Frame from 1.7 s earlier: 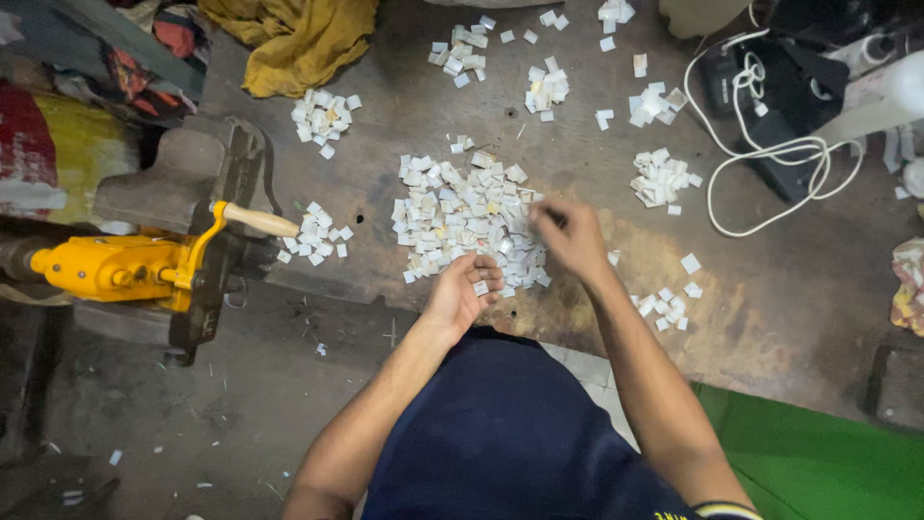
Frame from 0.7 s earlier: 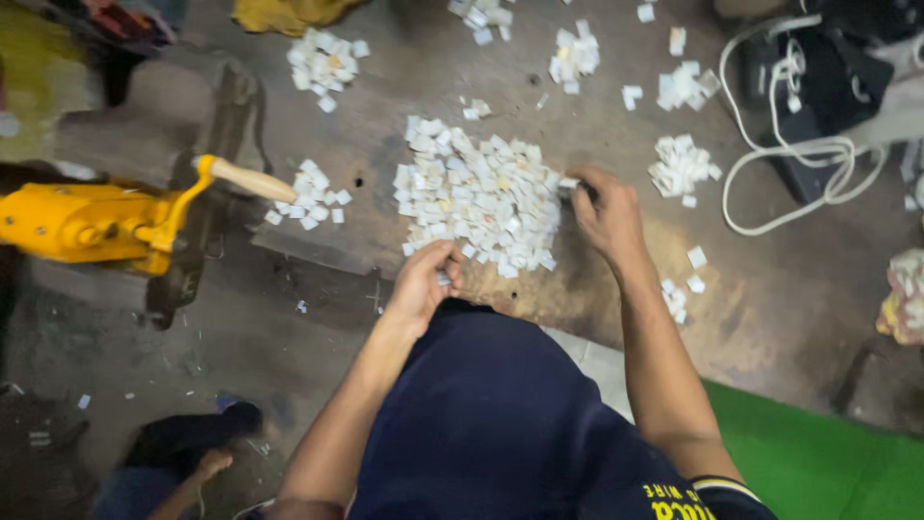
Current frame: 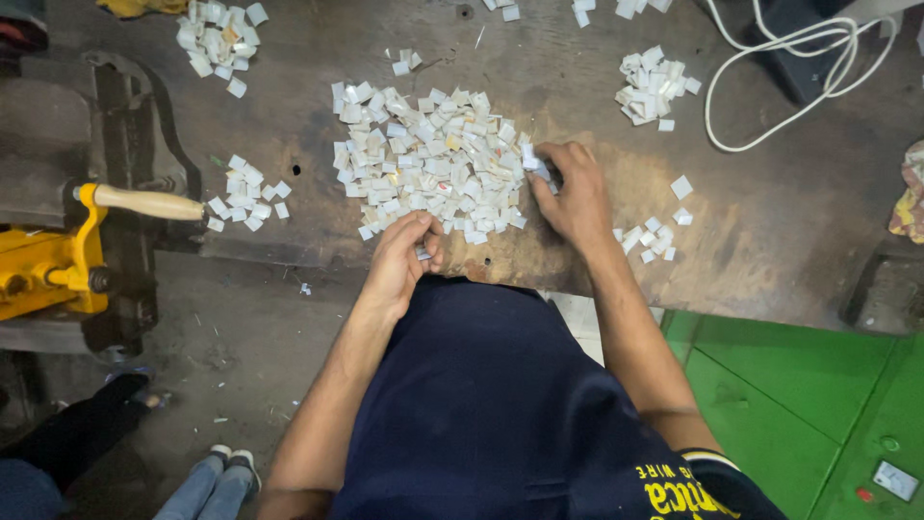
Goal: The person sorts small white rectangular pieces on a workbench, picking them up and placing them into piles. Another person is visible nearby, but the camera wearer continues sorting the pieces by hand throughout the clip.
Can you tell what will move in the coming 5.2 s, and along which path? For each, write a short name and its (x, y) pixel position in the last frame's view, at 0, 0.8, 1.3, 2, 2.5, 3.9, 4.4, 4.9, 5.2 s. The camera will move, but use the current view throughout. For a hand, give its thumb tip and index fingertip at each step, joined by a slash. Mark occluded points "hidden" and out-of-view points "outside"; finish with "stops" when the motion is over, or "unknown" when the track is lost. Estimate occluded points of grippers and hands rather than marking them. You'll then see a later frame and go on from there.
handful of small white pieces: (423, 254) (442, 262) (485, 263) (469, 261) (474, 258) (479, 257) (483, 267) (453, 269) (458, 267)
small white square piece: hidden hidden (602, 199) (576, 213) hidden hidden hidden hidden hidden
left hand: (422, 217)/(434, 232) (442, 228)/(454, 243) (468, 226)/(503, 233) (463, 232)/(485, 241) (466, 231)/(490, 240) (473, 235)/(493, 244) (481, 242)/(504, 252) (449, 244)/(472, 252) (453, 244)/(477, 251)
right hand: (535, 175)/(540, 151) (582, 212)/(586, 180) (541, 264)/(552, 219) (578, 214)/(580, 203) (546, 193)/(546, 181) (629, 234)/(632, 234) (575, 188)/(584, 174) (600, 185)/(596, 167) (594, 185)/(593, 167)

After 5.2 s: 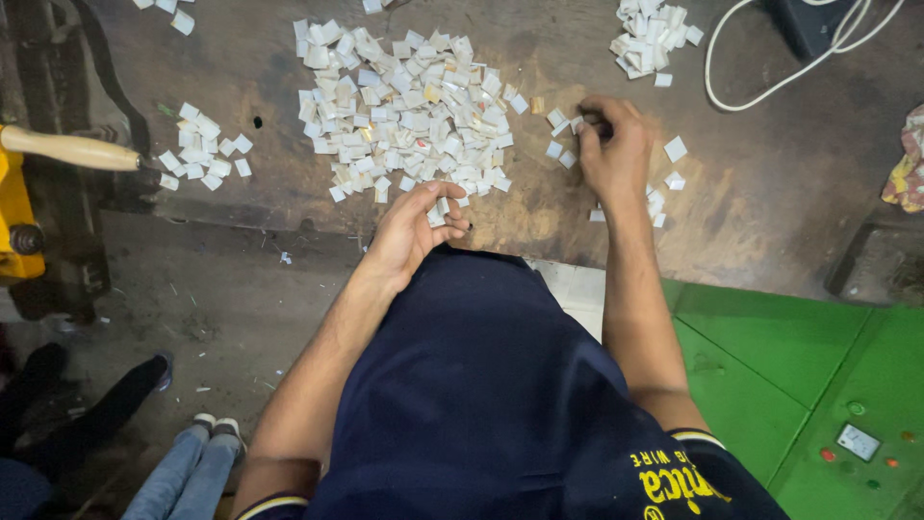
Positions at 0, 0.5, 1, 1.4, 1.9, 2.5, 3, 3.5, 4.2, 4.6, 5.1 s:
handful of small white pieces: (437, 212) (429, 214) (436, 205) (432, 215) (435, 219) (434, 201) (429, 201) (417, 204) (368, 208) (345, 211) (304, 221)
left hand: (433, 186)/(459, 196) (425, 186)/(450, 195) (427, 179)/(453, 186) (429, 184)/(451, 197) (436, 188)/(453, 200) (433, 168)/(450, 183) (428, 168)/(445, 183) (413, 170)/(432, 184) (357, 177)/(379, 186) (330, 181)/(354, 188) (286, 192)/(313, 197)
right hand: (587, 127)/(588, 106) (569, 122)/(573, 106) (505, 170)/(504, 159) (535, 132)/(545, 128) (539, 112)/(544, 101) (553, 145)/(564, 129) (570, 155)/(562, 134) (541, 167)/(545, 160) (626, 207)/(631, 194) (498, 189)/(504, 182) (468, 165)/(484, 160)

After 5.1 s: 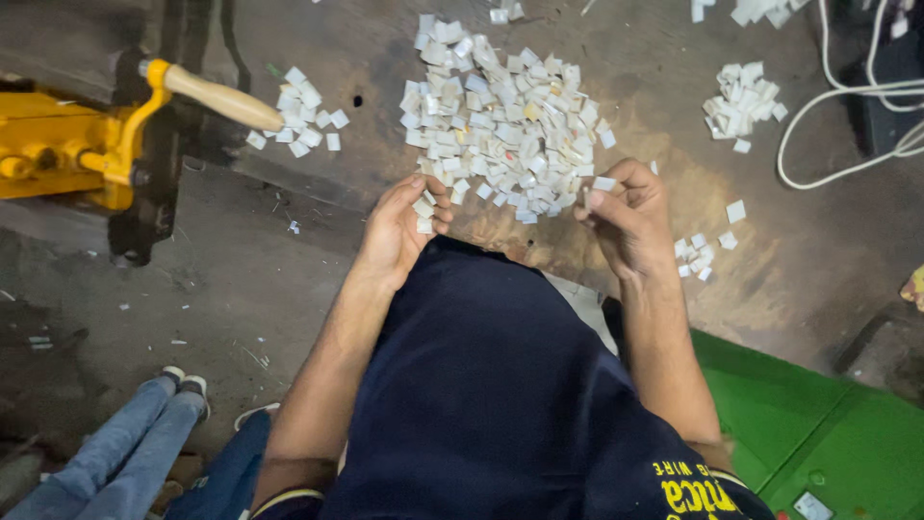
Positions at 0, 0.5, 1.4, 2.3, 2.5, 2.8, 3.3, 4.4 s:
handful of small white pieces: (424, 211) (390, 200) hidden hidden hidden hidden hidden hidden
small white rectangular piece: (603, 185) (580, 186) hidden hidden hidden hidden hidden hidden
left hand: (416, 182)/(436, 191) (381, 170)/(400, 180) (368, 133)/(378, 157) unknown
right hand: (595, 194)/(607, 192) (578, 184)/(582, 169) (458, 67)/(458, 52) (621, 264)/(629, 267) (619, 265)/(625, 267) (626, 255)/(631, 258) (620, 253)/(628, 256) (669, 250)/(715, 239)

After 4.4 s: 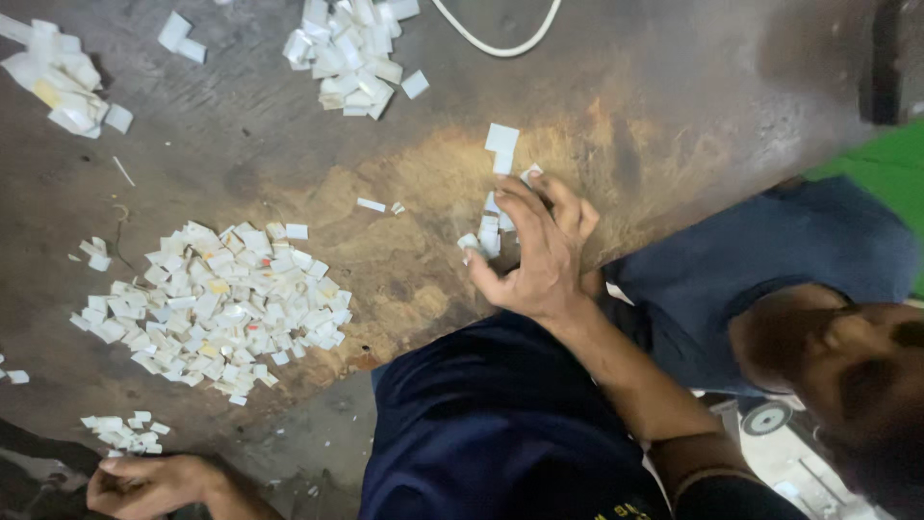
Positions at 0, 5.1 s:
right hand: (471, 248)/(497, 196) outside

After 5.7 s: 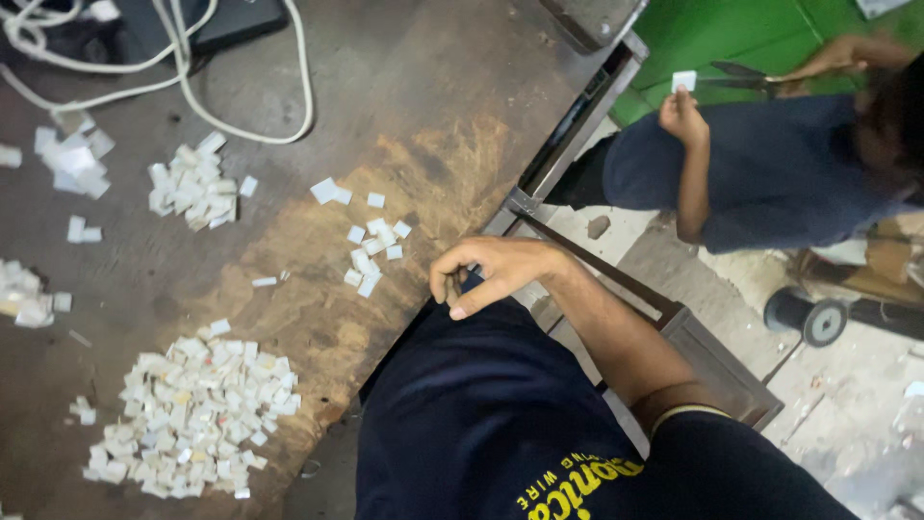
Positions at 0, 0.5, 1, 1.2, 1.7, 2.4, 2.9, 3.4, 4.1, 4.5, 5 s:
handful of small white pieces: hidden hidden hidden (246, 512) (255, 458) (298, 381) (297, 388) (279, 438) (284, 433) (297, 450) (285, 449)
small white square piece: hidden hidden hidden hidden (296, 319) (291, 297) (280, 311) (129, 290) hidden hidden hidden
small white square piece: hidden (227, 313) (227, 313) (227, 313) (227, 313) (227, 313) (227, 313) (227, 313) (227, 313) (254, 298) (270, 287)
right hand: (457, 319)/(447, 305) (379, 322)/(383, 311) (256, 352)/(222, 346) (278, 335)/(255, 327) (328, 322)/(288, 302) (339, 292)/(285, 271) (331, 304)/(271, 286) (152, 287)/(123, 258) (293, 326)/(272, 323) (266, 311)/(250, 304) (249, 326)/(230, 328)

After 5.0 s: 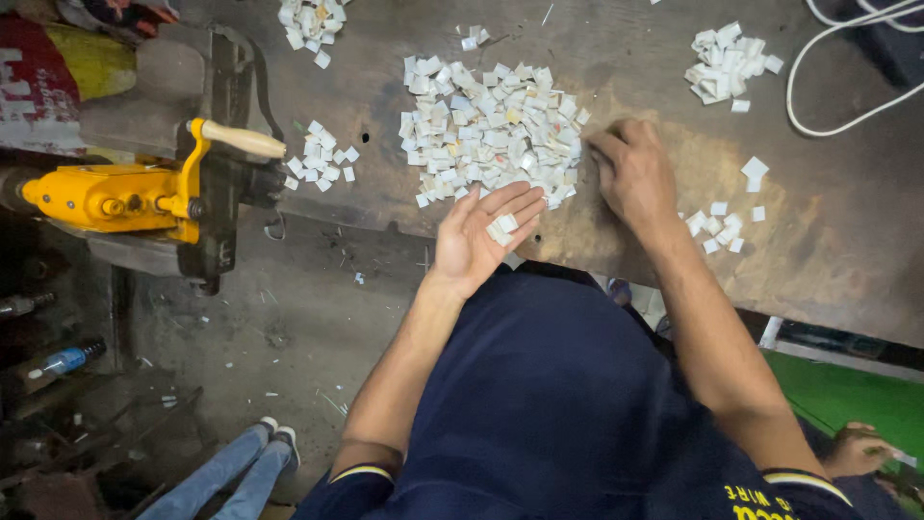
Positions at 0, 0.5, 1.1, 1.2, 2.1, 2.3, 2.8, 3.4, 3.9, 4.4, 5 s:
handful of small white pieces: (502, 228) (504, 223) (493, 206) (434, 145) hidden hidden hidden hidden hidden hidden hidden
small white square piece: (603, 155) (613, 163) (606, 184) (603, 186) (462, 198) (345, 176) stops
small white square piece: hidden hidden hidden hidden hidden hidden hidden (565, 192) (600, 205) (638, 218) hidden
left hand: (473, 186)/(527, 186) (509, 222)/(530, 184) (485, 187)/(507, 171) (398, 121)/(432, 105) (451, 290)/(460, 269) (495, 270)/(499, 250) (499, 278)/(503, 271) (495, 268)/(495, 259) (425, 279)/(417, 251) (511, 275)/(509, 252) (578, 212)/(568, 191)
right hand: (601, 155)/(596, 141) (619, 160)/(616, 153) (611, 186)/(610, 177) (608, 188)/(605, 178) (470, 217)/(457, 206) (367, 213)/(329, 174) (530, 224)/(531, 205) (573, 213)/(582, 212) (545, 208)/(562, 200) (647, 207)/(645, 207) (633, 221)/(631, 222)

